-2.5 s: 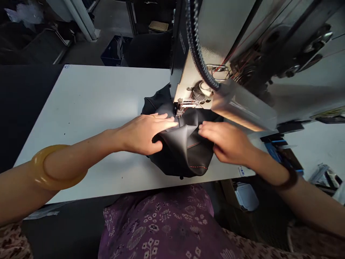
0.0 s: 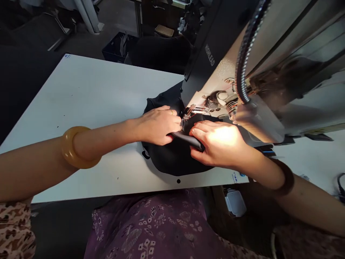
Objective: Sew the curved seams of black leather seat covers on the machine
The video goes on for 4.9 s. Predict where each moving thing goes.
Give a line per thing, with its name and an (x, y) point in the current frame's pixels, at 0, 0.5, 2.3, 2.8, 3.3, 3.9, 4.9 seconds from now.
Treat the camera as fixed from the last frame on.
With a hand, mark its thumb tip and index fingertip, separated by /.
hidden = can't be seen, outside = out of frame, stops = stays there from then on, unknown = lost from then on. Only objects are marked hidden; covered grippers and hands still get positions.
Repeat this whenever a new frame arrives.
black leather seat cover: (178, 137) (179, 136) (180, 139) (176, 138) (179, 135) (174, 126) (168, 130)
left hand: (173, 135)/(173, 134) (172, 133)/(174, 135) (189, 124)/(181, 129) (200, 129)/(180, 131) (183, 138)/(179, 131) (174, 135)/(180, 130) (144, 113)/(134, 125)

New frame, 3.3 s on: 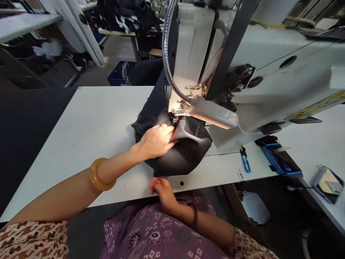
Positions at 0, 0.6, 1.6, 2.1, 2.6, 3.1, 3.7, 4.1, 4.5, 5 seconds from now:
black leather seat cover: (172, 137) (167, 130) (163, 134) (157, 127) (157, 122) (157, 121) stops
left hand: (176, 139)/(172, 134) (167, 137)/(173, 133) (142, 123)/(135, 134) (146, 145)/(145, 143) (167, 131)/(166, 136) (168, 131)/(168, 134) (169, 135)/(171, 133) (169, 134)/(172, 129) stops
right hand: (145, 199)/(165, 194) (181, 140)/(178, 137) (181, 138)/(174, 130) (181, 137)/(176, 132) (181, 137)/(176, 133) (185, 131)/(179, 128) (179, 140)/(178, 136) (181, 138)/(178, 134) (185, 131)/(180, 129) (181, 135)/(178, 132)

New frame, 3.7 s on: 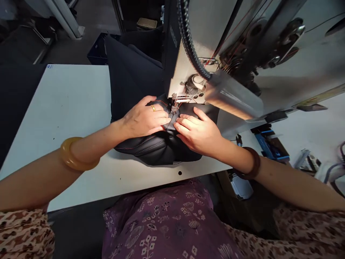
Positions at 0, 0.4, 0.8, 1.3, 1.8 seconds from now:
right hand: (178, 132)/(176, 127) (180, 129)/(176, 125) (184, 122)/(178, 119) (180, 126)/(176, 123) (180, 127)/(175, 124)

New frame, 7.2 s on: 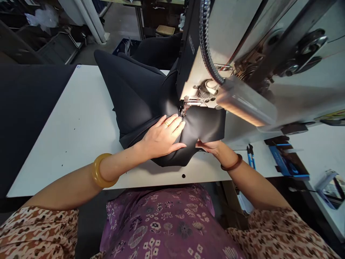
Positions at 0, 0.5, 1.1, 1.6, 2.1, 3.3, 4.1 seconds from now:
black leather seat cover: (156, 108) (161, 105) (159, 103) (157, 104) (156, 101) (155, 100) (157, 103)
left hand: (185, 145)/(184, 124) (163, 142)/(181, 123) (169, 143)/(182, 126) (176, 145)/(184, 125) (178, 142)/(184, 124) (173, 133)/(184, 125) (149, 137)/(149, 125)

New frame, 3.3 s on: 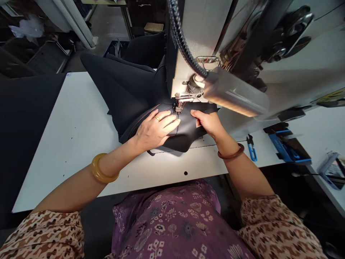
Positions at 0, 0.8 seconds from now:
left hand: (170, 132)/(180, 123) (146, 139)/(144, 126)
right hand: (191, 112)/(196, 120) (207, 118)/(206, 121)

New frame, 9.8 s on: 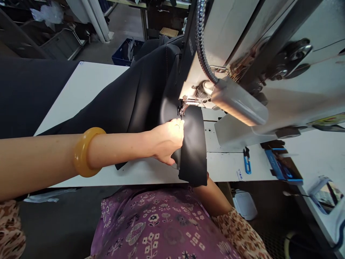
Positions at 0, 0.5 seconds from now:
left hand: (174, 161)/(174, 140) (172, 142)/(178, 135)

